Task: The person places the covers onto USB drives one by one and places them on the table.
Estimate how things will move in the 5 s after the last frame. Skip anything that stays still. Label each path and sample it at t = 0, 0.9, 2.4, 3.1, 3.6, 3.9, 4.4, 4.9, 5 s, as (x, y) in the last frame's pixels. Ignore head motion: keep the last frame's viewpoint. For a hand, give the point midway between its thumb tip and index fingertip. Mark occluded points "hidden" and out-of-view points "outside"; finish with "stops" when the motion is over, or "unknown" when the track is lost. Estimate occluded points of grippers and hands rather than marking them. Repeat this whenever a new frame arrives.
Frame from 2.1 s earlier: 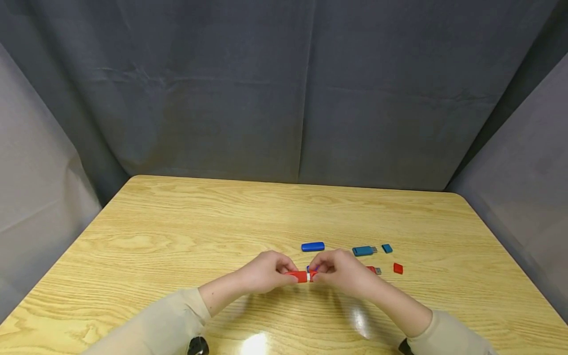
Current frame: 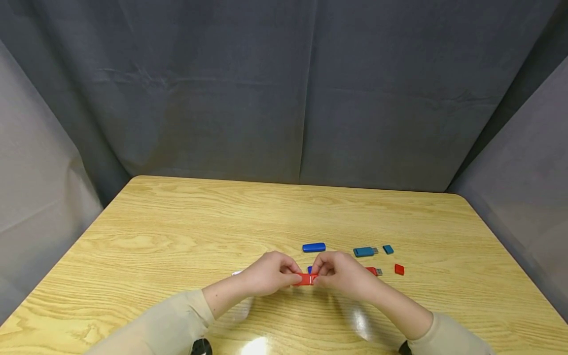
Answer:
red USB drive: (301, 279) (303, 279) (298, 273) (296, 268) (289, 263) (283, 260) (277, 257) (269, 253) (268, 253)
red USB cap: (314, 279) (315, 278) (314, 273) (311, 267) (305, 262) (298, 260) (292, 256) (283, 253) (283, 253)
left hand: (309, 278) (311, 278) (307, 274) (304, 269) (293, 266) (285, 263) (280, 259) (271, 255) (270, 255)
right hand: (321, 277) (320, 277) (319, 274) (317, 269) (311, 265) (304, 261) (297, 258) (289, 254) (289, 253)

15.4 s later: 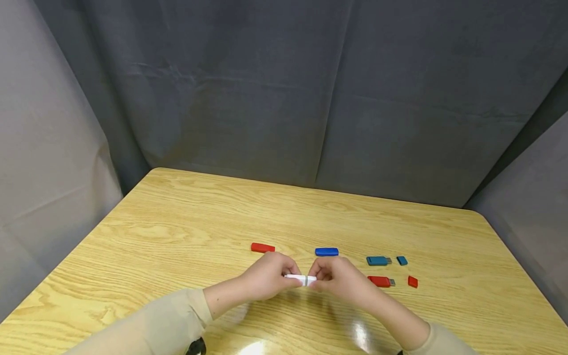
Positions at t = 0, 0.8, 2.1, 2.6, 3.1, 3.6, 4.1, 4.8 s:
white USB drive: (297, 279) (298, 279) (299, 279) (295, 282) (285, 283) (272, 275) (261, 273) (257, 273)
white USB cap: (311, 280) (311, 280) (311, 280) (310, 283) (299, 285) (285, 275) (274, 273) (269, 273)
left hand: (309, 282) (309, 282) (310, 281) (305, 283) (292, 285) (278, 276) (267, 275) (262, 274)
right hand: (317, 282) (317, 282) (318, 282) (315, 283) (305, 286) (292, 277) (281, 274) (278, 274)

